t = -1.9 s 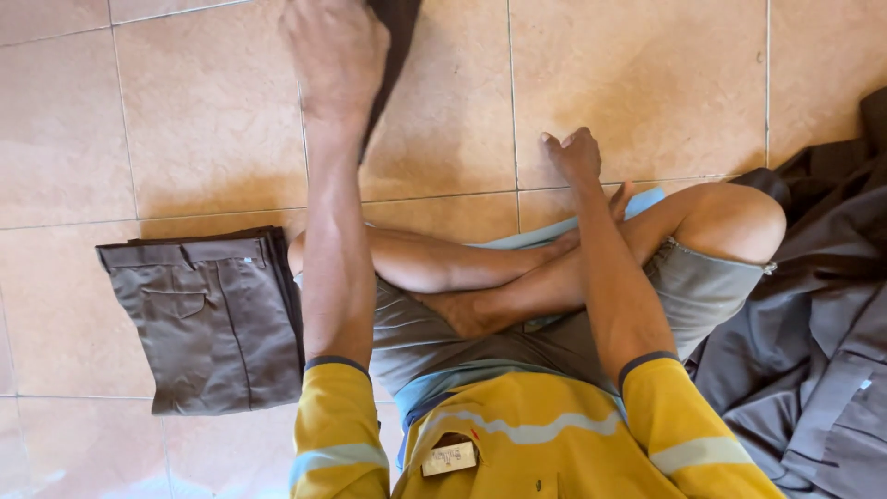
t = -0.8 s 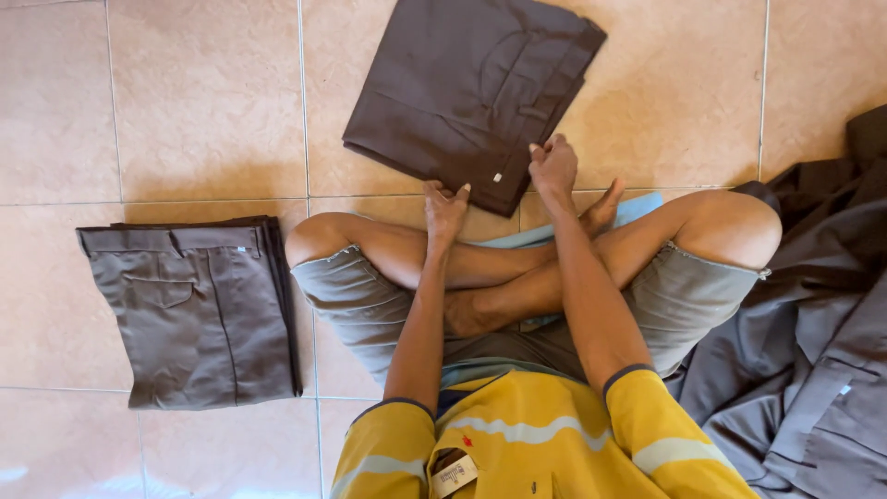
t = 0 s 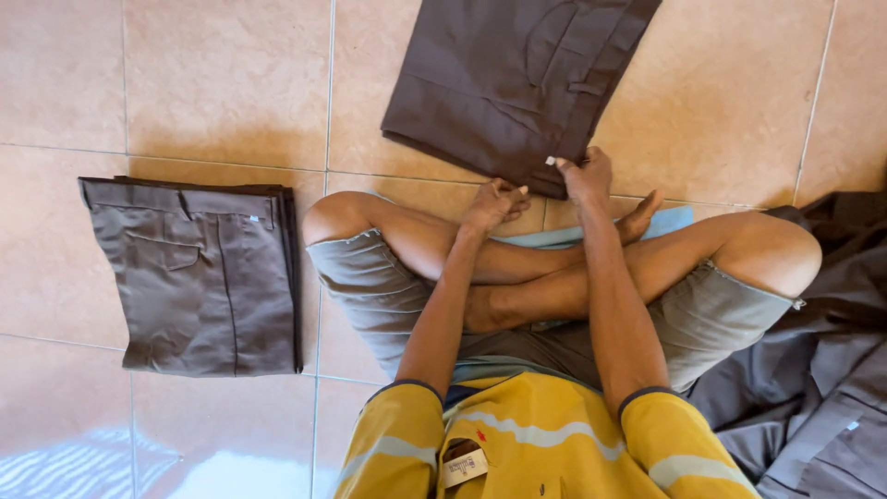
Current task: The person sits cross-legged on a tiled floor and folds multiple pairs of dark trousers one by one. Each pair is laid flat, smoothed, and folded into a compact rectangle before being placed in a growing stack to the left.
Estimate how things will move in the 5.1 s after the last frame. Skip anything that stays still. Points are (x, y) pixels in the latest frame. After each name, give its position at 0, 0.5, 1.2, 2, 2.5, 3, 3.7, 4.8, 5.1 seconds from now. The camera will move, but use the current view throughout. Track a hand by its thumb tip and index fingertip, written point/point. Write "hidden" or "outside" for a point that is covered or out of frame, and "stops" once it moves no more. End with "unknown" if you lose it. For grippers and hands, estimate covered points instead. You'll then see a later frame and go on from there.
dark brown trousers: (516, 76) (545, 72) (565, 70) (544, 69) (543, 68) (538, 75) (544, 74) (495, 81) (505, 97)
left hand: (529, 189)/(518, 187) (456, 160)/(441, 163) (449, 106)/(424, 84) (439, 141)/(436, 143) (438, 140)/(433, 145) (443, 146)/(437, 153) (447, 155)/(438, 162) (438, 134)/(403, 118) (442, 134)/(415, 106)
right hand: (557, 161)/(573, 159) (552, 150)/(564, 172) (602, 148)/(629, 136) (612, 176)/(617, 176) (615, 187)/(629, 187) (618, 173)/(627, 173) (629, 149)/(640, 152) (595, 97)/(629, 75) (585, 162)/(607, 167)

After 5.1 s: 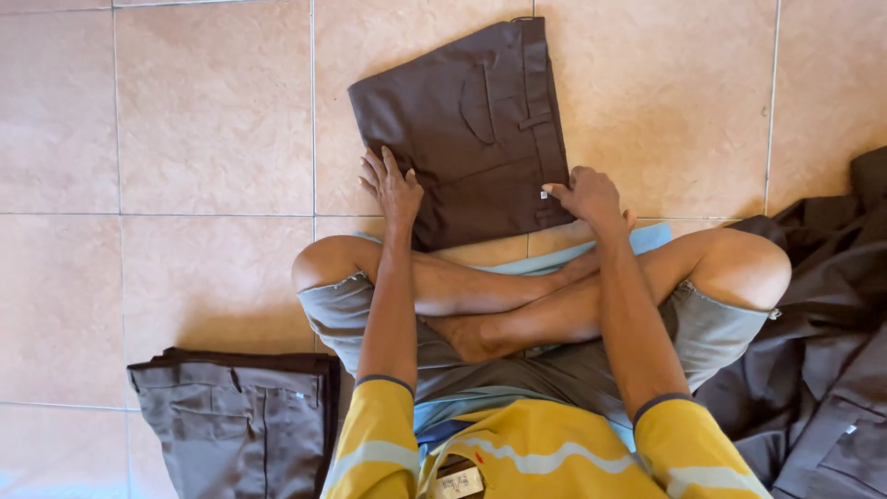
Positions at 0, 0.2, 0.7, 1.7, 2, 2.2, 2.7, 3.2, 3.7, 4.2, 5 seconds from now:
dark brown trousers: (468, 136) (467, 135) (461, 133) (468, 138) (479, 135) (479, 137) (479, 135) (473, 136) (373, 152) (196, 268) (503, 141)
left hand: (412, 174)/(384, 149) (415, 168)/(384, 145) (418, 161)/(382, 142) (448, 177)/(403, 152) (413, 180)/(374, 178) (413, 180)/(383, 183) (411, 174)/(385, 175) (404, 175)/(381, 164) (301, 205)/(294, 213) (141, 376)/(147, 394) (459, 224)/(422, 194)
right hand: (550, 191)/(573, 195) (564, 188)/(573, 190) (487, 180)/(508, 137) (534, 164)/(558, 134) (546, 150)/(586, 129) (544, 149)/(576, 145) (547, 149)/(578, 145) (549, 138)/(564, 127) (462, 105)/(469, 96) (223, 197)/(217, 182) (564, 225)/(585, 186)

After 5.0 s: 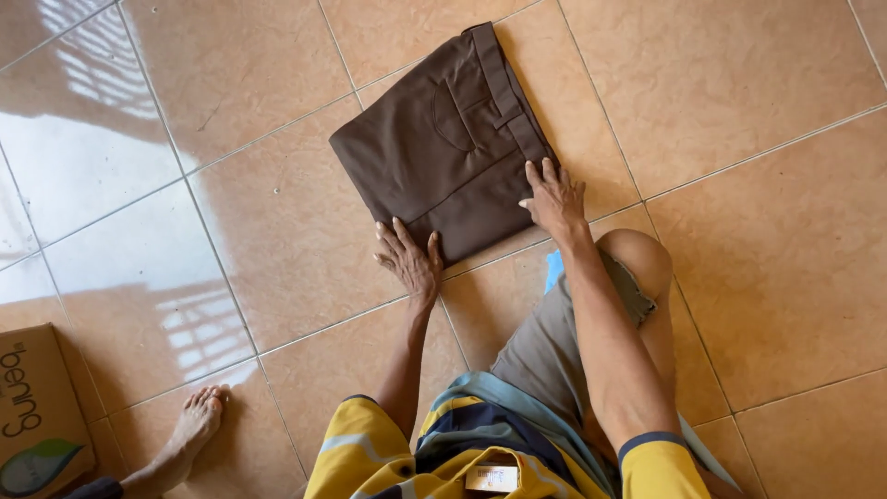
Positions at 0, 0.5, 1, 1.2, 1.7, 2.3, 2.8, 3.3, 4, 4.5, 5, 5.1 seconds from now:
dark brown trousers: (446, 150) (462, 160) (149, 460) stops
dark brown trousers: hidden hidden hidden hidden (846, 273) (846, 273) (844, 250) (692, 140) (362, 174) (352, 173) (353, 246) (350, 243)
left hand: (436, 235)/(394, 221) (441, 241)/(406, 225) (321, 256)/(276, 249) (298, 275)/(256, 265) (530, 192)/(513, 152) (685, 295)/(745, 239) (672, 230)/(702, 217) (518, 156)/(533, 116) (288, 267)/(271, 266) (334, 234)/(322, 228) (321, 247)/(311, 239) (292, 238)/(284, 217)
right hand: (524, 202)/(527, 164) (533, 209)/(551, 172) (414, 171)/(419, 137) (401, 182)/(402, 151) (611, 187)/(650, 160) (702, 358)/(814, 332) (680, 284)/(701, 291) (585, 151)/(592, 140) (429, 175)/(446, 123) (399, 219)/(398, 183) (368, 328)/(374, 321) (350, 350)/(368, 337)

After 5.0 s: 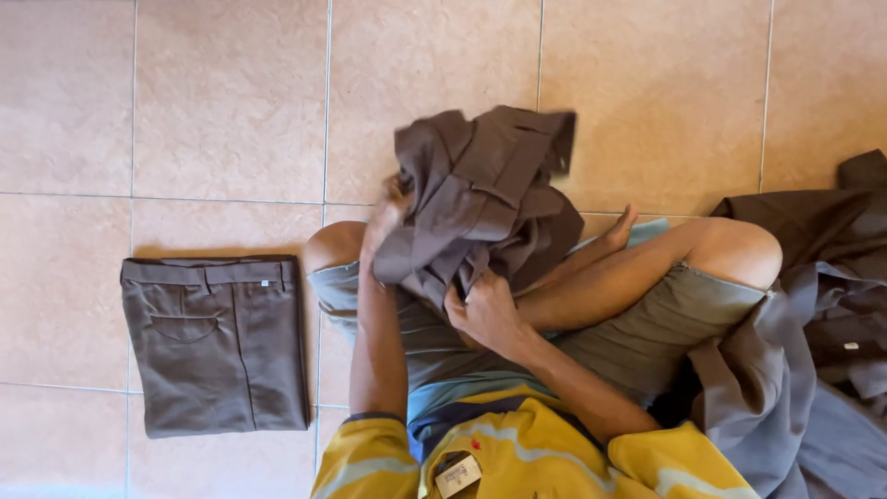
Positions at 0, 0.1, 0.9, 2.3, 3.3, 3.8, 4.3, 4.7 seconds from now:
dark brown trousers: (478, 208) (483, 207) (482, 188) (529, 173) (522, 167) (538, 168) (526, 182) (510, 178)
left hand: (434, 191)/(424, 178) (412, 172)/(410, 147) (523, 271)/(508, 248) (548, 208)/(534, 156) (506, 234)/(491, 202) (560, 200)/(561, 142) (507, 185)/(506, 185) (392, 172)/(391, 176)
right hand: (452, 289)/(459, 284) (433, 305)/(450, 298) (569, 157)/(556, 135) (619, 149)/(630, 178) (583, 174)/(607, 128) (562, 188)/(571, 166) (563, 167)/(548, 156) (550, 204)/(560, 193)

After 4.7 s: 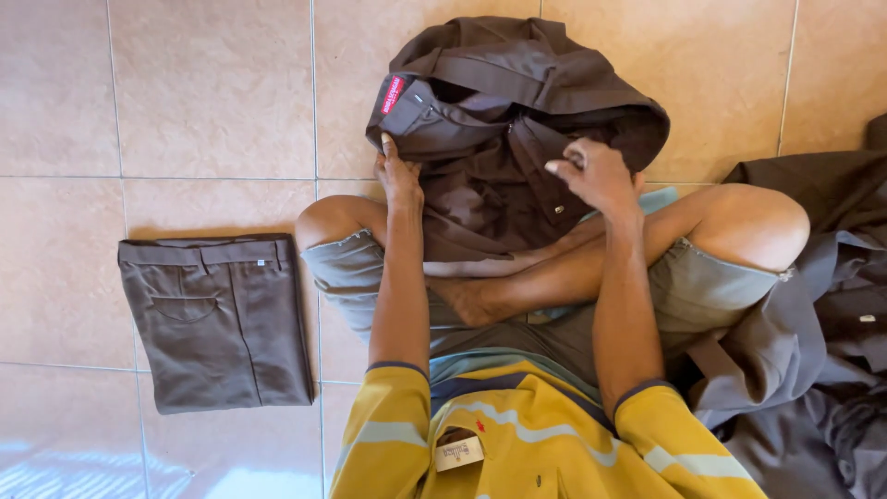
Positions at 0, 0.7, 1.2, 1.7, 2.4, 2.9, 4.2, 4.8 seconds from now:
dark brown trousers: (513, 139) (509, 147) (484, 141) (500, 126) (470, 126) (428, 98) (497, 81) (485, 95)
left hand: (386, 136)/(386, 140) (379, 141)/(378, 148) (369, 132)/(363, 140) (543, 140)/(552, 112) (388, 99)/(383, 99) (286, 138)/(278, 140) (278, 156)/(264, 172) (283, 152)/(280, 164)
right hand: (555, 166)/(566, 154) (593, 212)/(583, 159) (585, 162)/(580, 150) (566, 195)/(570, 174) (465, 206)/(501, 158) (599, 171)/(597, 118) (601, 132)/(598, 137) (622, 76)/(653, 44)

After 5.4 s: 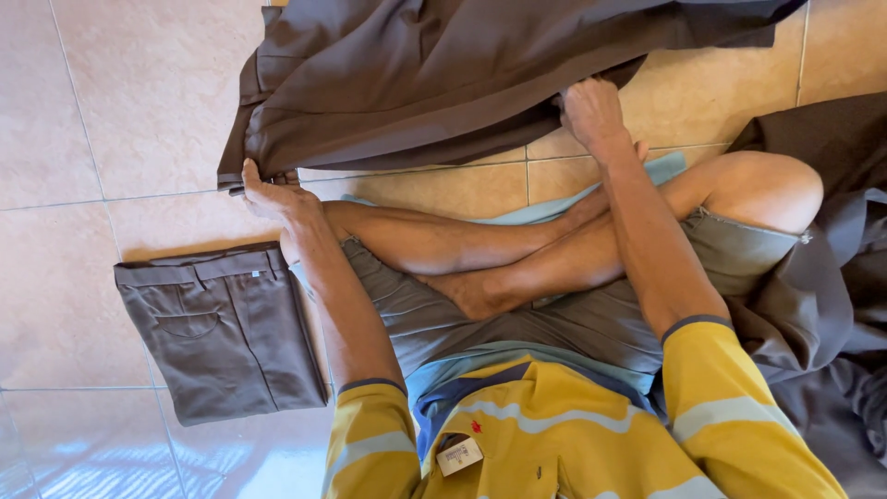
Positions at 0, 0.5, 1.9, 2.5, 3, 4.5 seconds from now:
dark brown trousers: (464, 72) (468, 73) (477, 64) (513, 64) (511, 28) (480, 85)
left hand: (249, 163)/(257, 167) (246, 167)/(256, 169) (248, 165)/(249, 176) (269, 152)/(257, 148) (213, 75)/(181, 69) (471, 182)/(452, 153)
right hand: (580, 109)/(579, 120) (580, 91)/(568, 94) (609, 89)/(594, 72) (689, 73)/(678, 52) (783, 44)/(763, 10) (582, 145)/(586, 137)

